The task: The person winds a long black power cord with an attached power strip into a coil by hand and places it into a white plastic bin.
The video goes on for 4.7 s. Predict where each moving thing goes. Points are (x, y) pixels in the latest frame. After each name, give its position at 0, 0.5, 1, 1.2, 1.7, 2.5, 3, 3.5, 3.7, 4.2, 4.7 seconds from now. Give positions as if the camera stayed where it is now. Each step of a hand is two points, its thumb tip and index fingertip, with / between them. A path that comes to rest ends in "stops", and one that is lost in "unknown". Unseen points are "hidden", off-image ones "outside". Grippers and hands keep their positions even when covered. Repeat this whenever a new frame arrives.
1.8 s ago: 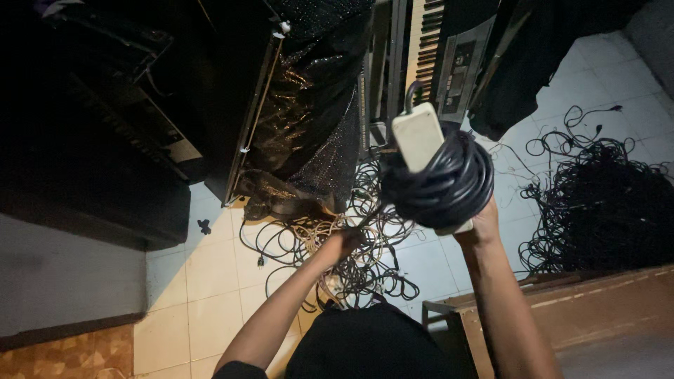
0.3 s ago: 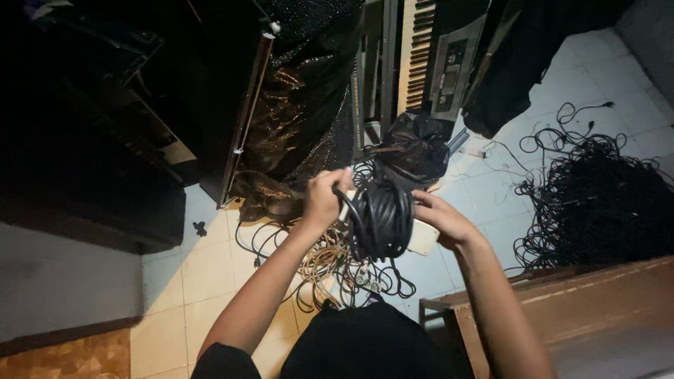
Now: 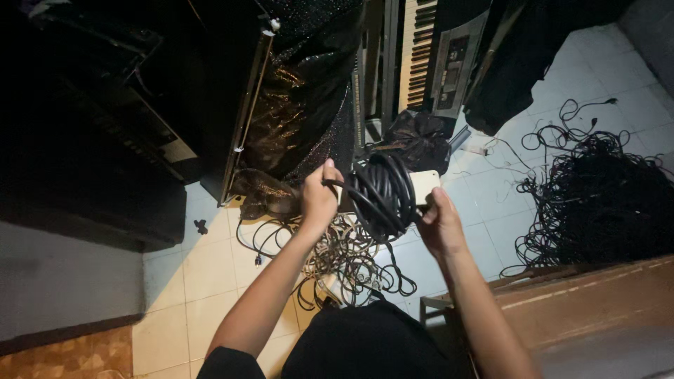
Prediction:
white power strip with black cord: (383, 196) (408, 205) (382, 230) (389, 219) (414, 167) (395, 168) (394, 189) (387, 195) (390, 204) (456, 178) (518, 134)
left hand: (331, 160)/(340, 183) (367, 188)/(361, 194) (377, 181)/(359, 173) (375, 172)/(358, 170) (373, 221)/(374, 217) (386, 205)/(396, 198) (378, 180)/(406, 165) (367, 163)/(383, 143) (376, 153)/(378, 143) (364, 182)/(369, 176) (366, 239)/(368, 238)
right hand: (439, 187)/(428, 188) (447, 194)/(422, 186) (422, 203)/(401, 192) (426, 198)/(401, 192) (460, 172)/(443, 161) (423, 171)/(433, 152) (421, 181)/(420, 158) (419, 189)/(412, 172) (430, 194)/(416, 178) (523, 175)/(503, 159) (591, 170)/(558, 140)

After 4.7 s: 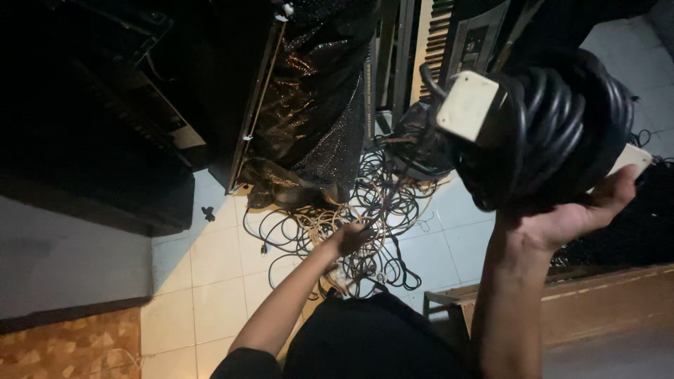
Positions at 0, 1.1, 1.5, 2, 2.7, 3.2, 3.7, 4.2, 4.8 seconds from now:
white power strip with black cord: (542, 132) (427, 172) (416, 191) (438, 175) (472, 149) (434, 175) (425, 194) (419, 205) (448, 172)
left hand: (375, 232)/(377, 232) (357, 126)/(363, 127) (385, 128)/(387, 130) (376, 168)/(393, 166) (404, 247)/(402, 253) (401, 219)/(388, 208) (413, 193)/(400, 168) (399, 158)/(388, 150) (398, 198)/(412, 190)
right hand: (623, 172)/(589, 139) (466, 171)/(471, 148) (478, 187)/(455, 160) (507, 172)/(483, 151) (536, 162)/(520, 143) (467, 175)/(478, 154) (470, 195)/(458, 164) (479, 202)/(456, 173) (517, 178)/(500, 154)

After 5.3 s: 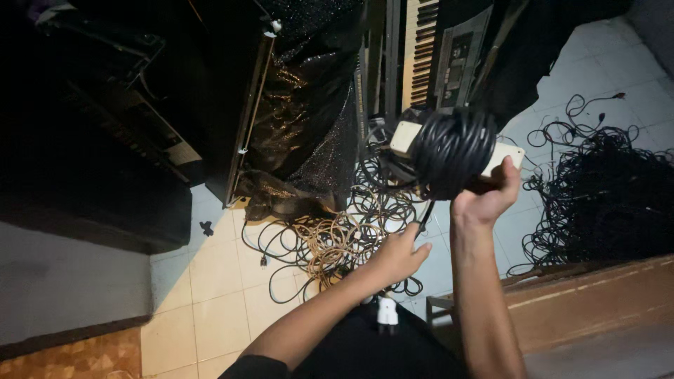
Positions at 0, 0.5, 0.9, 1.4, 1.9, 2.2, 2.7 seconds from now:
white power strip with black cord: (453, 151) (417, 180) (425, 188) (426, 189) (489, 200) (577, 260) outside
left hand: (428, 245)/(417, 232) (381, 223)/(386, 218) (393, 201)/(401, 192) (409, 192)/(406, 147) (471, 179)/(473, 138) (562, 225)/(579, 183) outside
right hand: (512, 161)/(505, 144) (461, 180)/(462, 157) (474, 179)/(462, 160) (473, 180)/(460, 169) (541, 208)/(535, 199) (632, 294)/(627, 274) outside

